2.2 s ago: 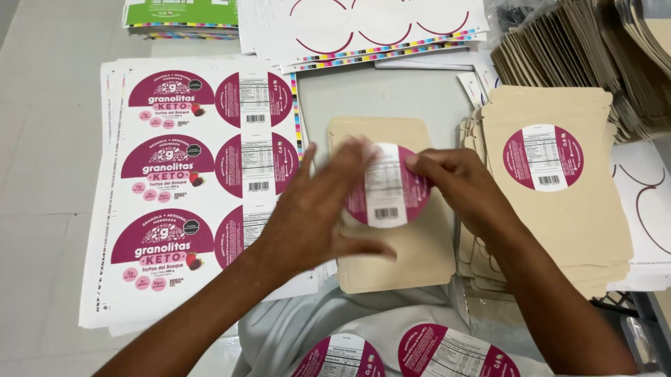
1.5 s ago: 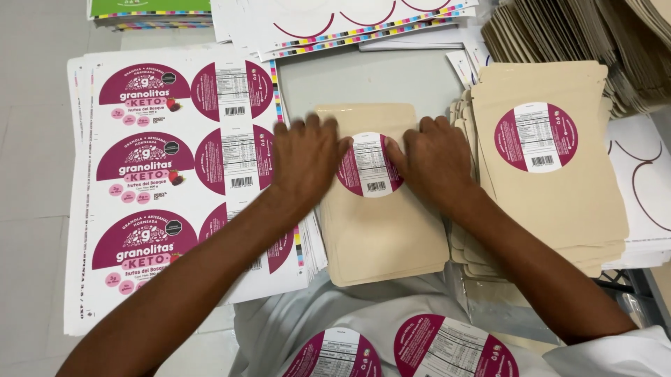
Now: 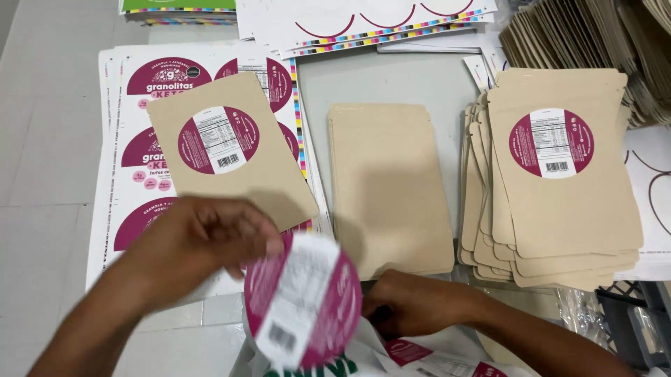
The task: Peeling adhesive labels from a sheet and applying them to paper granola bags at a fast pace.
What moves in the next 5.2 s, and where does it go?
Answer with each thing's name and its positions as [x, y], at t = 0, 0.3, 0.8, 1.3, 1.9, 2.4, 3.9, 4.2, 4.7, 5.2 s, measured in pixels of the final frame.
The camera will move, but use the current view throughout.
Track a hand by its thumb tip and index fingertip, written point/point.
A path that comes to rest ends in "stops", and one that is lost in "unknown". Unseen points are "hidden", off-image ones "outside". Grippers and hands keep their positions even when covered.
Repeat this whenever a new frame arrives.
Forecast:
kraft paper pouch: [390, 191] [390, 191] [390, 191] [392, 192] [225, 170] [225, 170] [225, 170] [225, 170] [199, 185] [196, 169]
kraft paper pouch: hidden hidden hidden hidden [395, 186] [395, 186] [395, 186] [394, 193] [274, 162] [235, 163]
round magenta nutrition label: [302, 301] [371, 192] [385, 167] [388, 165] [215, 150] [215, 150] [215, 150] [215, 150] [197, 161] hidden
round magenta nutrition label: [440, 361] [440, 361] [440, 361] [440, 361] [440, 361] [479, 353] [383, 169] [389, 164] [256, 135] [222, 135]
left hand: [276, 241]/[281, 246] [346, 159]/[340, 164] [360, 145]/[357, 130] [358, 120]/[352, 108] [421, 281]/[409, 286] [442, 329]/[433, 337] [347, 141]/[340, 118] [353, 134]/[349, 113] [189, 121]/[142, 105] [163, 111]/[171, 96]
right hand: [370, 328]/[353, 334] [420, 173]/[397, 186] [407, 147]/[419, 162] [387, 230]/[371, 204] [434, 305]/[434, 304] [433, 318]/[425, 327] [396, 169]/[405, 150] [370, 220]/[374, 185] [302, 142]/[306, 132] [281, 136]/[296, 117]

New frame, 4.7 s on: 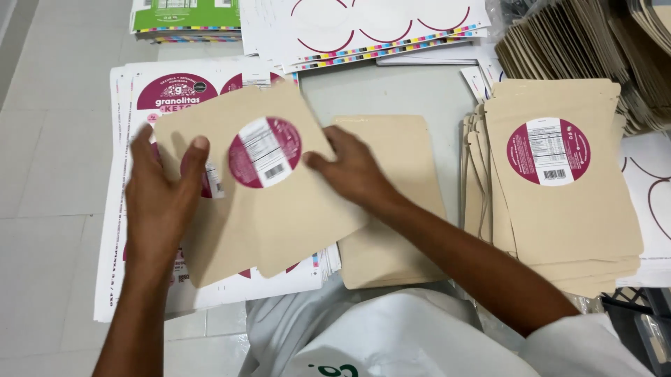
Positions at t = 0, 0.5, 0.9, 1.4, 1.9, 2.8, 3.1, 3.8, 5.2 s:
kraft paper pouch: [210, 199] [207, 184] hidden hidden hidden hidden hidden hidden hidden
kraft paper pouch: [281, 176] [248, 178] [532, 134] [553, 167] stops
round magenta nutrition label: [264, 152] [237, 152] [525, 118] [537, 144] stops
printed granola label sheet: [204, 183] [204, 183] [204, 183] [214, 190] [237, 198] [276, 197] [294, 208] [310, 177] [373, 30]
round magenta nutrition label: hidden hidden [267, 240] [264, 233] [292, 234] [454, 361] stops
round magenta nutrition label: hidden hidden [258, 167] [259, 165] [286, 169] [319, 159] [321, 168] [337, 374] [337, 374]
round magenta nutrition label: hidden hidden [253, 102] [249, 103] [272, 109] [304, 113] [322, 118] [345, 76] [335, 121]
left hand: [202, 140]/[157, 125] [179, 131]/[185, 117] [319, 297]/[303, 206] [305, 289]/[301, 276] [300, 265]/[309, 239] [348, 190]/[341, 165] [314, 164]/[323, 161] [348, 178]/[347, 118] [310, 162]/[326, 149]
right hand: [307, 156]/[310, 147] [287, 152]/[301, 133] [556, 139]/[582, 119] [373, 230]/[357, 242] [328, 260]/[311, 255] [352, 184]/[340, 165] [362, 196]/[349, 185] [368, 136]/[361, 119] [406, 97]/[383, 128]

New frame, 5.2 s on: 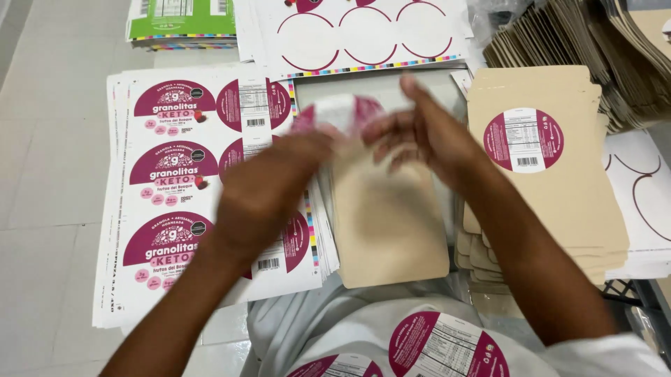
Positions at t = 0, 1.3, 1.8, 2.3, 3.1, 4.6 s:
kraft paper pouch: [388, 204] [388, 204] [287, 139] [242, 174] stops
kraft paper pouch: hidden hidden [393, 199] [393, 199] [393, 199] [312, 142]
round magenta nutrition label: [448, 348] [448, 348] [448, 348] [462, 357] [393, 214] [306, 125]
round magenta nutrition label: [338, 120] [383, 176] [286, 119] [252, 158] stops
left hand: [313, 161]/[328, 148] [346, 149]/[338, 125] [203, 60]/[196, 55] [444, 318]/[420, 326] [360, 187]/[354, 197] [254, 63]/[243, 55]
right hand: [401, 99]/[380, 129] [364, 220]/[351, 188] [431, 207]/[427, 180] [410, 227]/[400, 211] [457, 213]/[430, 239] [392, 251]/[382, 252]

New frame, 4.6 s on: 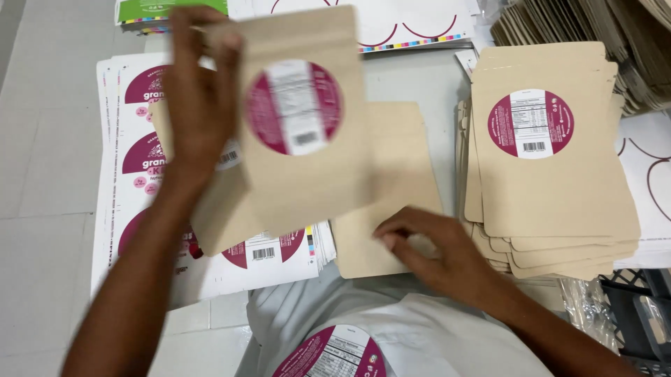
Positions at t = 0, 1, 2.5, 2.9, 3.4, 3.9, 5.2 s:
kraft paper pouch: [299, 126] [218, 172] [218, 172] [216, 197] hidden hidden hidden
kraft paper pouch: [390, 191] [390, 191] [352, 157] [272, 172] [534, 124] [541, 145] [541, 145]
round magenta nutrition label: [294, 107] [216, 141] hidden hidden hidden hidden hidden
round magenta nutrition label: [331, 355] [351, 208] [336, 136] [256, 150] [527, 106] [527, 121] [527, 121]
printed granola label sheet: [204, 183] [204, 183] [204, 183] [204, 183] [204, 183] [226, 180] [272, 186]
round magenta nutrition label: [262, 243] [262, 243] [262, 243] [262, 243] [262, 243] [272, 216] [462, 354]
round magenta nutrition label: [250, 153] [250, 153] [250, 153] [250, 153] [250, 153] [263, 147] [311, 153]
round magenta nutrition label: [247, 89] [247, 89] [247, 89] [247, 89] [247, 89] [251, 87] [282, 98]
left hand: [236, 41]/[225, 32] [327, 176]/[320, 178] [267, 88]/[252, 68] [188, 114]/[170, 115] [307, 290]/[298, 206] [318, 273]/[313, 255] [367, 238]/[372, 193]
right hand: [385, 239]/[376, 240] [416, 204]/[389, 218] [395, 139]/[411, 155] [310, 148]/[310, 136] [576, 119]/[593, 103] [359, 216]/[333, 228] [344, 172]/[331, 162]

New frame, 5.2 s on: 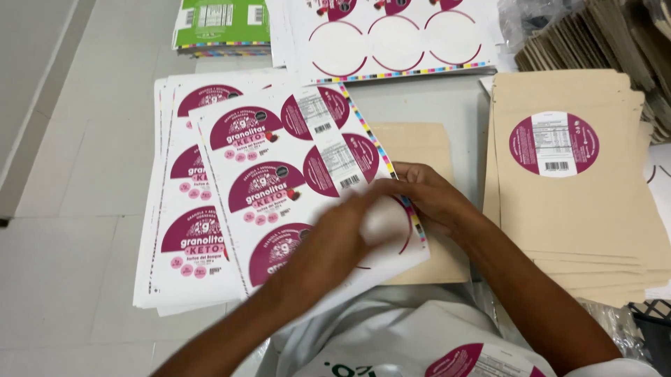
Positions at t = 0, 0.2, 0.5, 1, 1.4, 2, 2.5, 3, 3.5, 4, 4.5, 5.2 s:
kraft paper pouch: [425, 199] [425, 199] [425, 199] [425, 199] [425, 199] [425, 199] [425, 199] [425, 199] [425, 199] [425, 199] [425, 199] [269, 170]
printed granola label sheet: [304, 194] [304, 197] [307, 200] [324, 166] [314, 166] [312, 156] [374, 28] [408, 29] stops
round magenta nutrition label: [341, 164] [341, 172] [347, 179] [354, 364] [353, 355] stops
round magenta nutrition label: [315, 113] [327, 126] [331, 126] [348, 92] [347, 71] [345, 57] [149, 30] [312, 75] [406, 190] [402, 178] [403, 176] [250, 145]
left hand: [396, 244]/[401, 203] [372, 199]/[366, 179] [341, 184]/[351, 174] outside [360, 128]/[357, 80] [345, 92]/[347, 87] [78, 26]/[87, 20] [286, 119]/[290, 105] [377, 164]/[369, 177] [377, 156]/[373, 153] [367, 149]/[365, 127] [232, 109]/[218, 120]
right hand: [374, 183]/[360, 173] [373, 187]/[358, 176] [377, 199]/[363, 192] [395, 149]/[391, 153] [370, 120]/[362, 105] [377, 133]/[369, 130] [428, 61]/[432, 65] [425, 61]/[397, 100] [437, 162]/[431, 189] [430, 162]/[434, 168] [387, 225]/[374, 196] [365, 281]/[341, 286]

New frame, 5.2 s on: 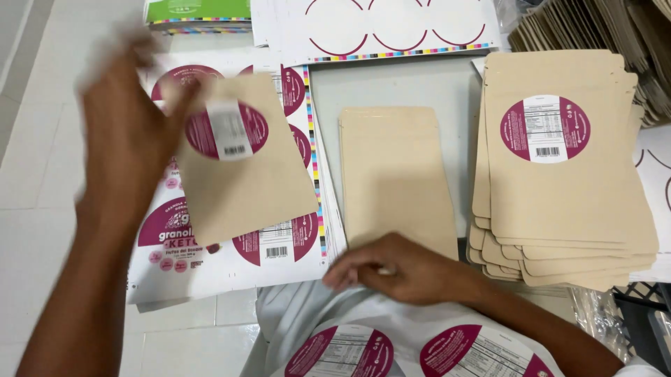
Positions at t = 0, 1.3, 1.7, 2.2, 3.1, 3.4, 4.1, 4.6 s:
kraft paper pouch: [396, 186] [396, 186] [396, 186] [348, 138] [247, 156] stops
round magenta nutrition label: [484, 354] [484, 354] [484, 354] [484, 354] [491, 361] [393, 217] [389, 165] [392, 164]
round magenta nutrition label: [340, 353] [390, 166] [386, 167] [336, 116] [241, 131] stops
left hand: [205, 90]/[189, 101] [369, 143]/[364, 141] [359, 133]/[358, 114] [284, 48]/[282, 52] [466, 322]/[473, 335] [370, 179]/[360, 188] [364, 145]/[358, 138] [357, 130]/[356, 109]
right hand: [351, 271]/[326, 277] [423, 151]/[427, 160] [383, 170]/[384, 149] [440, 187]/[433, 175] [438, 316]/[431, 318] [444, 224]/[412, 246] [415, 146]/[422, 156] [370, 216]/[361, 183]

